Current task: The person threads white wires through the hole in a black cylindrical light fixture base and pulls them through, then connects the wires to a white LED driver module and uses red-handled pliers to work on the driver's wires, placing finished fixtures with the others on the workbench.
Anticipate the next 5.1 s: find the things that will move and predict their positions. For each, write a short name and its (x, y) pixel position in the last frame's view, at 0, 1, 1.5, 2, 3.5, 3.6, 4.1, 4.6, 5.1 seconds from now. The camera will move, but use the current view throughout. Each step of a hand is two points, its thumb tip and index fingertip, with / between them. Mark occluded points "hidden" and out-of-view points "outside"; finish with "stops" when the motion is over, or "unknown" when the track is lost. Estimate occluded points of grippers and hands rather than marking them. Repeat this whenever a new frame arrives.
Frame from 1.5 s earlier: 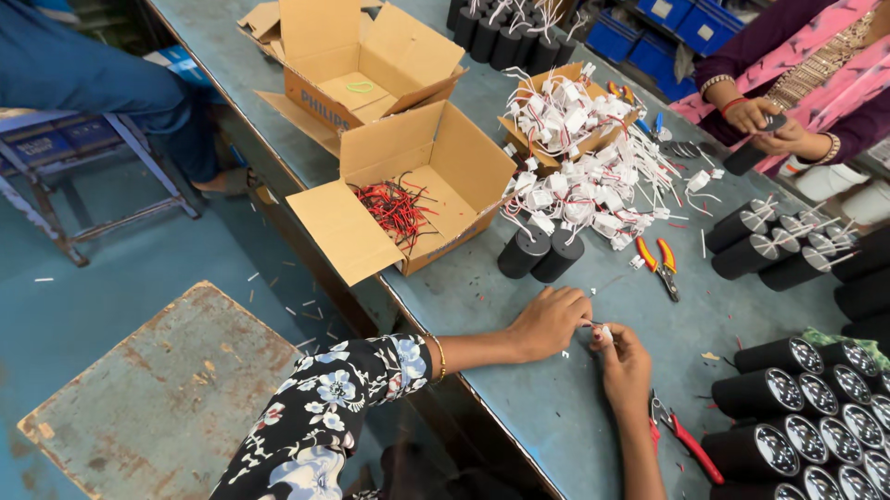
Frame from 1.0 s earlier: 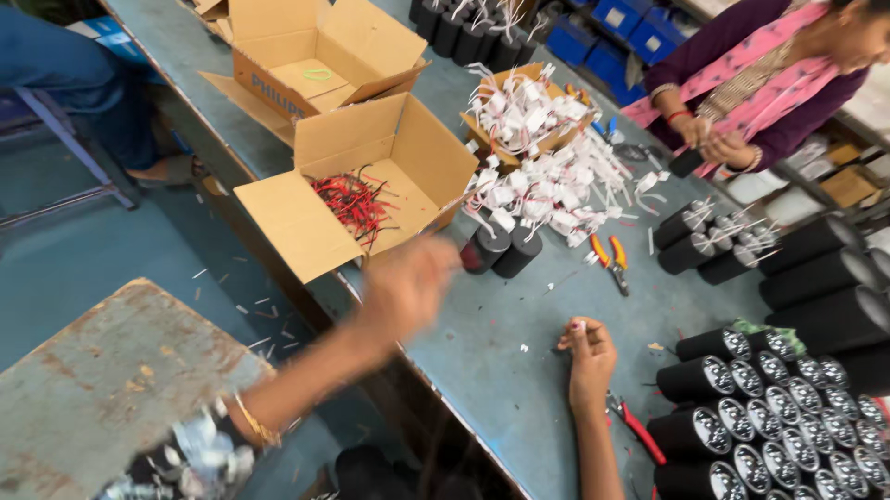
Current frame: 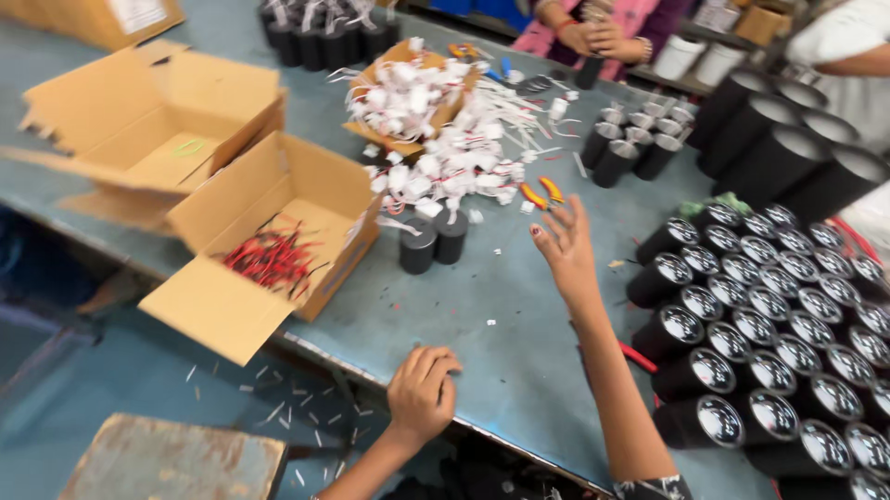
black cylindrical light fixture with open top: hidden hidden hidden hidden hidden hidden (629, 132) (634, 161) (497, 306)
left hand: (446, 375)/(453, 367) (502, 431)/(501, 384) outside outside (517, 214)/(525, 215) (519, 214)/(525, 216) (522, 210)/(527, 212) (518, 207)/(524, 209) (501, 194)/(504, 193)
right hand: (541, 239)/(560, 213) (539, 301)/(538, 302) (533, 295)/(528, 298) (551, 300)/(543, 302) (549, 244)/(550, 227) (582, 208)/(582, 192) (618, 146)/(615, 107) (634, 151)/(638, 151) (507, 288)/(506, 277)

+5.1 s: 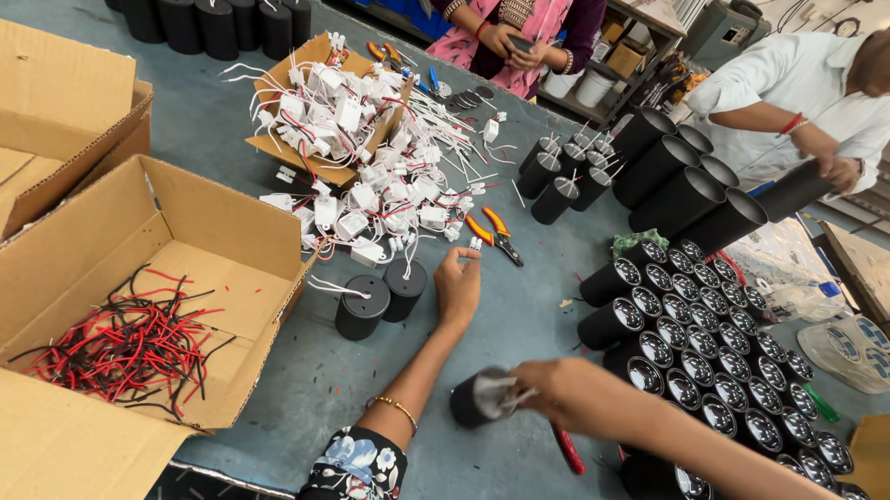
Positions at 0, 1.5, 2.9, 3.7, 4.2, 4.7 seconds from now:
black cylindrical light fixture with open top: (483, 397) (470, 437) stops
white LED driver with wires: hidden (525, 248) (554, 365) (544, 345) stops
red-handled cutting pliers: (566, 444) (566, 444) (566, 444) (566, 444) (549, 446) (550, 437)
left hand: (473, 261)/(475, 259) (497, 252)/(534, 271) (549, 365)/(561, 358) (542, 344)/(549, 343) stops
right hand: (521, 405)/(515, 389) (529, 268)/(534, 237) (614, 345)/(601, 347) (580, 481)/(609, 426) (576, 499)/(611, 439) (582, 475)/(597, 434)

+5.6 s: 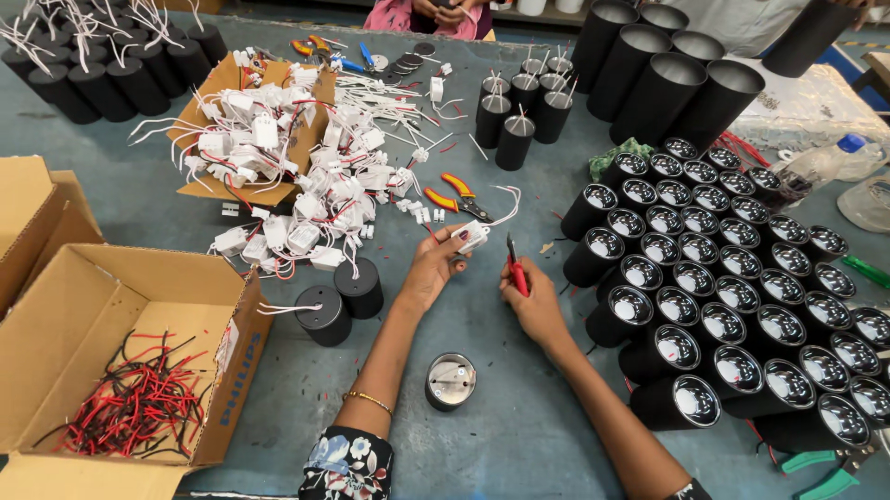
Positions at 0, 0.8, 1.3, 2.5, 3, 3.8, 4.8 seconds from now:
white LED driver with wires: (470, 236) (481, 243) (479, 246) (483, 248) (483, 250) (482, 253) (479, 257)
red-handled cutting pliers: (516, 271) (515, 283) (512, 286) (517, 285) (514, 287) (511, 290) (507, 294)
left hand: (458, 238)/(467, 229) (473, 246)/(480, 238) (470, 247)/(481, 240) (477, 249)/(485, 242) (479, 252)/(487, 245) (477, 253)/(486, 246) (477, 255)/(483, 253)
right hand: (504, 289)/(502, 277) (512, 299)/(509, 302) (508, 298)/(504, 303) (505, 301)/(507, 305) (503, 303)/(507, 308) (503, 303)/(513, 300) (490, 304)/(509, 309)

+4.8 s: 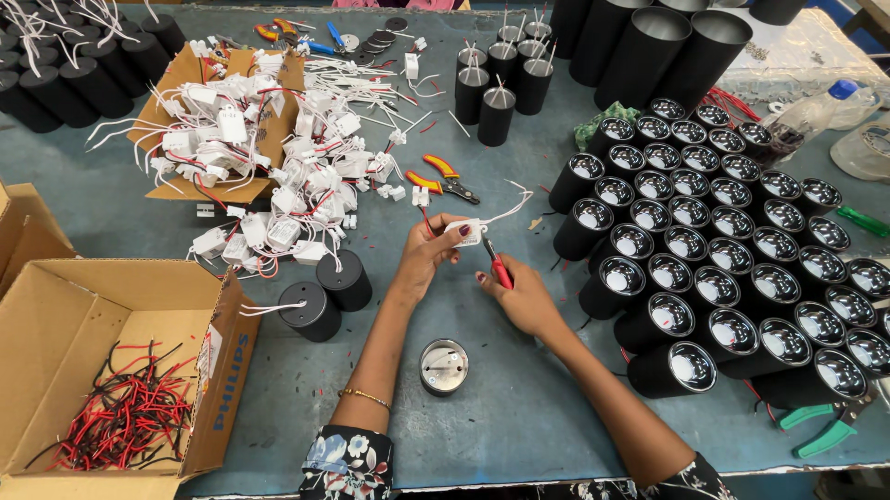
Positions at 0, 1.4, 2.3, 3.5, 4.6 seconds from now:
white LED driver with wires: (464, 232) (462, 235) (458, 232) (448, 244) (415, 225)
red-handled cutting pliers: (498, 268) (491, 280) (487, 276) (491, 282) (488, 295)
left hand: (462, 230)/(469, 227) (451, 223)/(463, 231) (450, 225)/(457, 227) (437, 229)/(454, 237) (410, 209)/(418, 216)
right hand: (481, 279)/(500, 282) (479, 295)/(489, 299) (469, 291)/(476, 291) (483, 307)/(494, 304) (487, 315)/(491, 326)

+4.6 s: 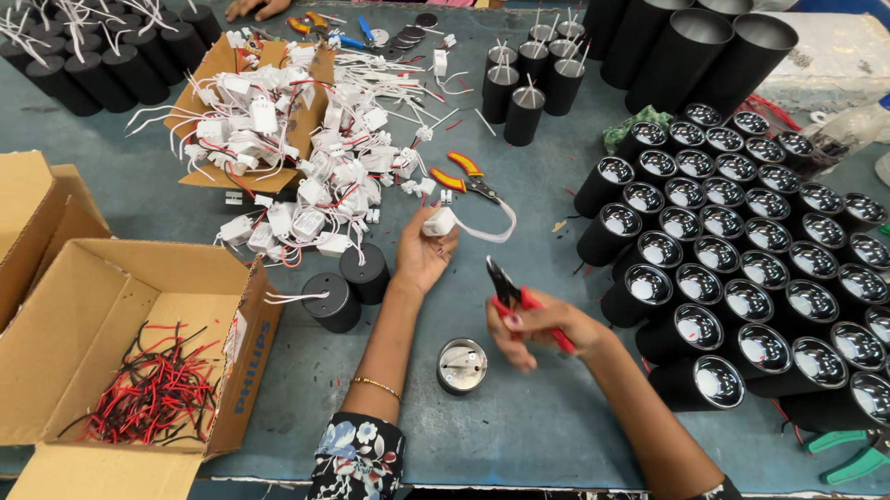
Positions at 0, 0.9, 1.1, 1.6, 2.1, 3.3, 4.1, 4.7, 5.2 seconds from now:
white LED driver with wires: (439, 222) (488, 227) (493, 230) (465, 218) (462, 211) (483, 245) stops
red-handled cutting pliers: (513, 299) (516, 288) (516, 284) (577, 244) (583, 242) (517, 289) stops
left hand: (435, 206)/(443, 213) (476, 227)/(486, 220) (481, 228)/(496, 224) (471, 224)/(465, 209) (472, 223)/(473, 205) (486, 229)/(490, 249) (480, 231)/(472, 250) (485, 232)/(475, 252) (489, 236)/(478, 253)
right hand: (512, 319)/(515, 330) (523, 271)/(491, 303) (522, 271)/(491, 301) (577, 254)/(557, 252) (577, 255)/(570, 252) (509, 298)/(502, 306) (500, 299)/(497, 304) stops

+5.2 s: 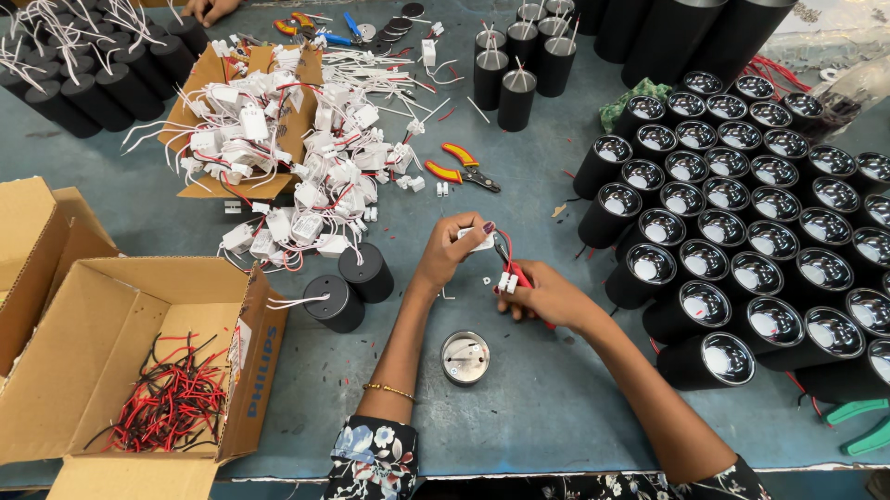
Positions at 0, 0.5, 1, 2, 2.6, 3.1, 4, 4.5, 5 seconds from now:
red-handled cutting pliers: (515, 274) (513, 272) (515, 273) (513, 282) (505, 278) (509, 278) (510, 277) (521, 274) (528, 260)
left hand: (486, 228)/(475, 246) (489, 226)/(486, 248) (485, 219)/(479, 242) (465, 218)/(482, 232) (458, 213)/(470, 243) (458, 218)/(468, 245) (458, 221)/(469, 243) (464, 222)/(473, 250) (456, 211)/(474, 234)
right hand: (498, 291)/(504, 297) (502, 287)/(517, 285) (514, 287)/(523, 273) (519, 306)/(518, 300) (494, 302)/(501, 295) (506, 292)/(514, 281) (511, 290)/(525, 271) (521, 289)/(519, 292) (515, 278)/(521, 251)

